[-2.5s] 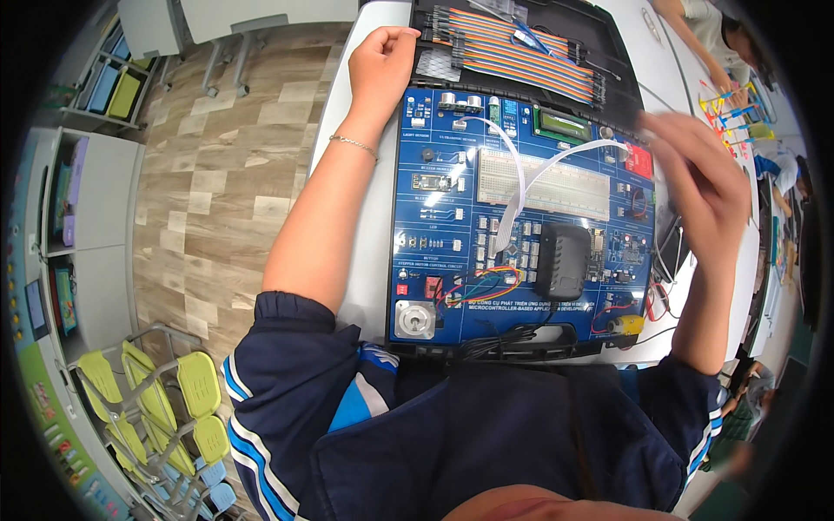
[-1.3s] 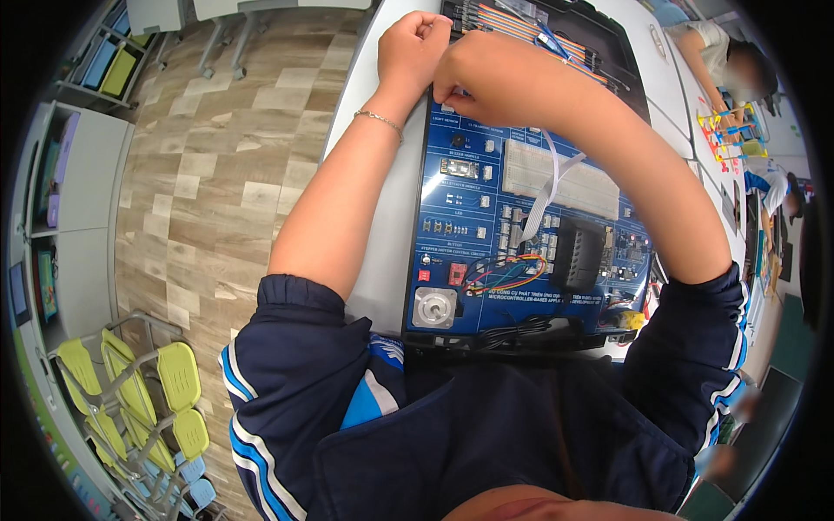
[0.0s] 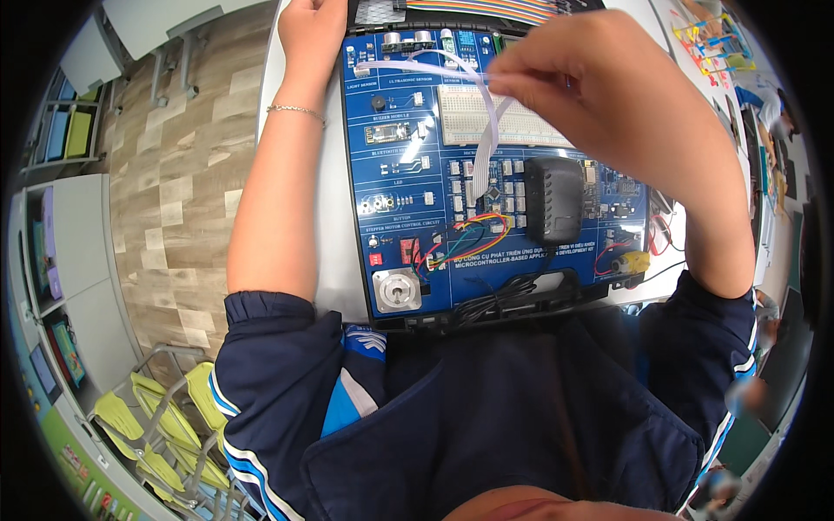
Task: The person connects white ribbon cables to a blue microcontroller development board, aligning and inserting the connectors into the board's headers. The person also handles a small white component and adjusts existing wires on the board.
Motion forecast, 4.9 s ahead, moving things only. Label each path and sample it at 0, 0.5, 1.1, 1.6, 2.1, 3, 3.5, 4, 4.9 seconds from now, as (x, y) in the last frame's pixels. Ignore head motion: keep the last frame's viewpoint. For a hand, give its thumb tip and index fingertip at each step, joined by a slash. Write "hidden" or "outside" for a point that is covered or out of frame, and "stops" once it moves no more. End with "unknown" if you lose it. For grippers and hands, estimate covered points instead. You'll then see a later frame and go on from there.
white ribbon cable: (437, 70) (424, 85) (466, 86) (449, 108) (439, 107) (446, 90) (440, 108) stops
right hand: (502, 101)/(511, 91) (452, 182)/(453, 168) (537, 162)/(534, 147) (526, 165)/(520, 153) (529, 174)/(529, 161) (532, 174)/(522, 152) (530, 172)/(526, 160) stops

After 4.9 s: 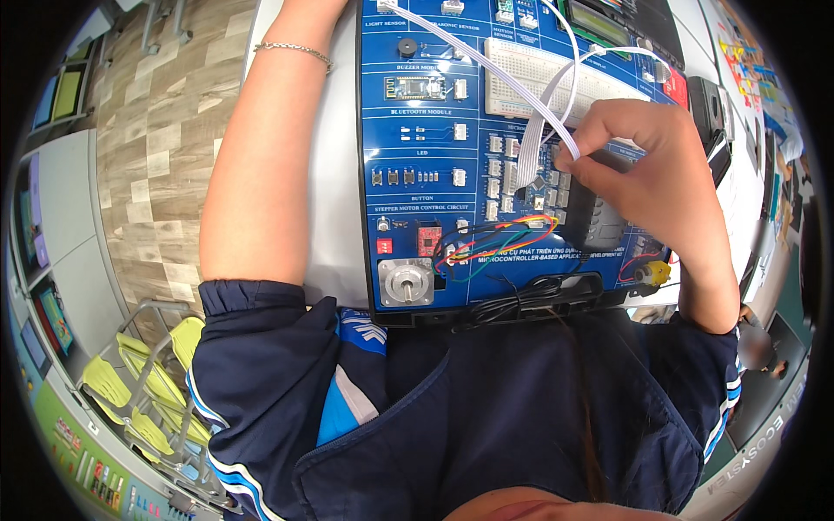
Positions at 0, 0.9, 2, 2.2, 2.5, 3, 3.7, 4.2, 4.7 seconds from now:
white ribbon cable: (489, 65) (474, 80) stops
white ribbon cable: hidden (703, 186) (716, 184) (726, 203) (725, 191) (722, 198) (710, 118) outside (565, 13)
right hand: (578, 159)/(581, 153) (727, 183)/(730, 176) (726, 172)/(729, 159) (731, 187)/(738, 174) (737, 179)/(756, 161) (759, 182)/(770, 173) (703, 84)/(697, 64) (538, 13)/(541, 6) (533, 20)/(532, 12)

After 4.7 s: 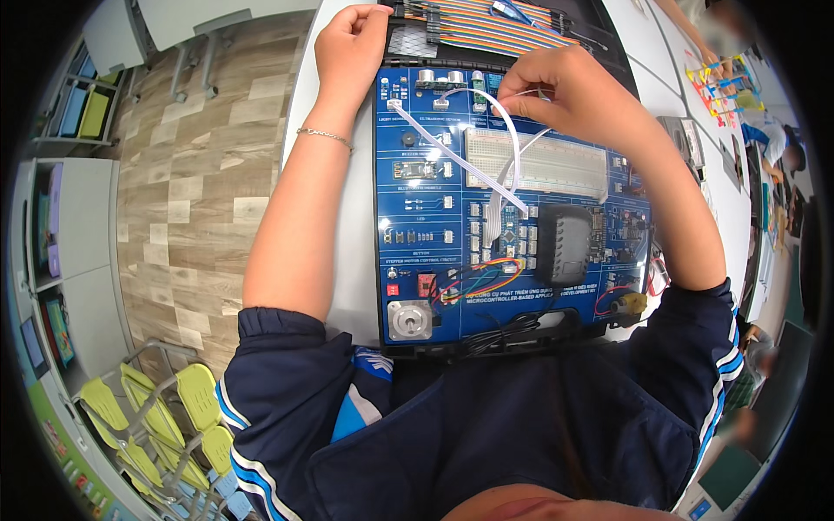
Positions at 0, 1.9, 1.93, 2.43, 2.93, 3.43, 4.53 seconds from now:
white ribbon cable: (532, 92) hidden hidden (510, 89) (594, 114) (570, 141) (552, 130)
right hand: (506, 104)/(506, 96) (509, 98)/(514, 93) (509, 99)/(514, 92) (509, 96)/(515, 100) (614, 187)/(611, 174) (539, 236)/(533, 212) (578, 214)/(523, 202)

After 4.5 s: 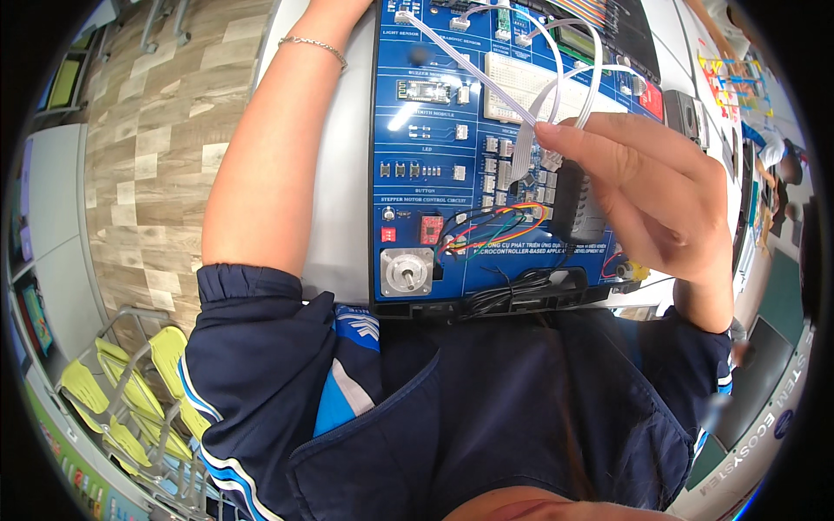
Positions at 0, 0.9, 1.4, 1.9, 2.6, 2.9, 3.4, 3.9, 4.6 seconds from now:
white ribbon cable: (597, 68) (564, 46) (556, 15) (556, 14) (553, 15) (565, 21) (567, 47) (578, 61) (570, 52)
right hand: (610, 165)/(561, 139) (506, 132)/(480, 97) outside outside (588, 2)/outside (619, 45)/(602, 33) (524, 159)/(524, 162) (530, 168)/(531, 166) (523, 161)/(525, 165)

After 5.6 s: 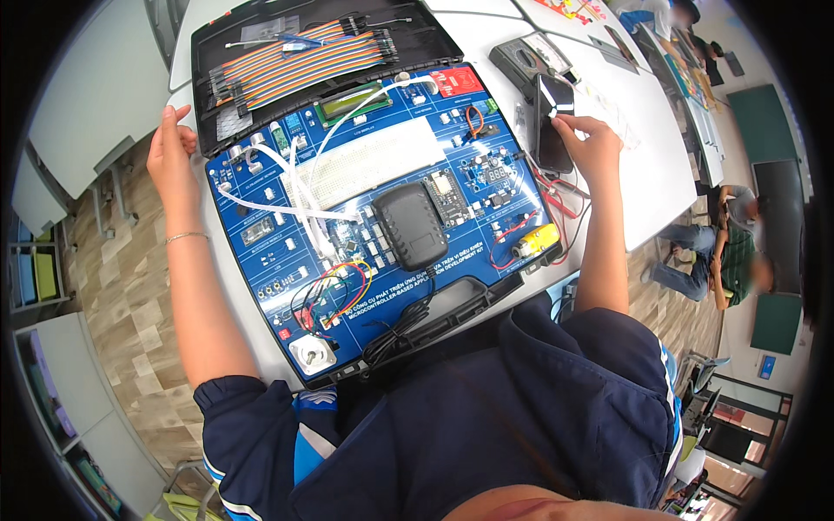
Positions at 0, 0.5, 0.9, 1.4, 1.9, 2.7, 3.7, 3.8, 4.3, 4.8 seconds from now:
thin white connector cable: (540, 111) (541, 112) (538, 129) (537, 125) (537, 118) (506, 118) (504, 110) (504, 111) (501, 109) (532, 148)
right hand: (555, 122)/(560, 119) (560, 105)/(557, 95) (545, 123)/(540, 99) (563, 116)/(559, 96) (562, 97)/(555, 77) (526, 111)/(515, 95) (521, 121)/(500, 106) (522, 122)/(501, 107) (529, 122)/(509, 113) (528, 112)/(510, 108)

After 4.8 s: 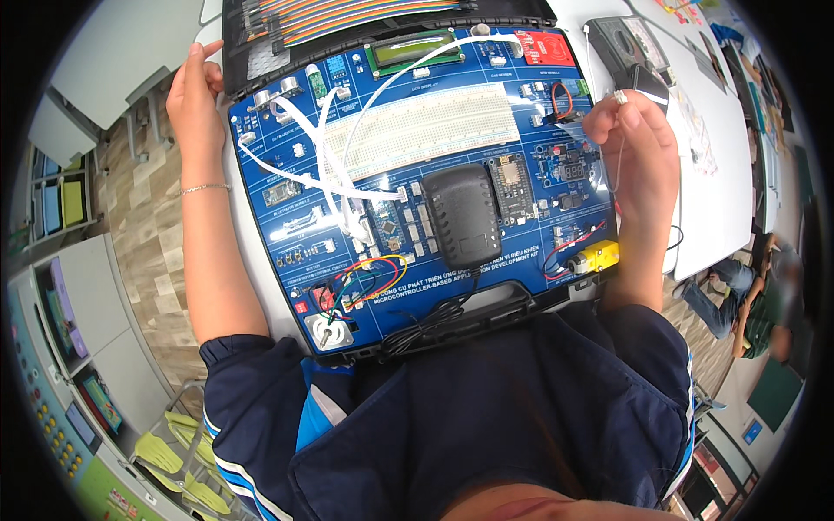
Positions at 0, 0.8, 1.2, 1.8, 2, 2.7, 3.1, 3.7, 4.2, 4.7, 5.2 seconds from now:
thin white connector cable: (619, 154) (730, 159) (683, 122) (683, 122) (683, 122) hidden hidden hidden hidden hidden hidden
white ribbon cable: (621, 173) (621, 173) (621, 173) (635, 189) (630, 189) (621, 198) (569, 181) (526, 221) (344, 275) (357, 245) (302, 268)
right hand: (626, 112)/(605, 99) (781, 190)/(778, 170) (729, 138)/(719, 129) (613, 192)/(622, 183) (617, 190)/(624, 183) (718, 165)/(704, 130) (556, 196)/(547, 180) (574, 198)/(569, 152) (636, 187)/(607, 130) (635, 178)/(604, 126) (611, 199)/(616, 152)

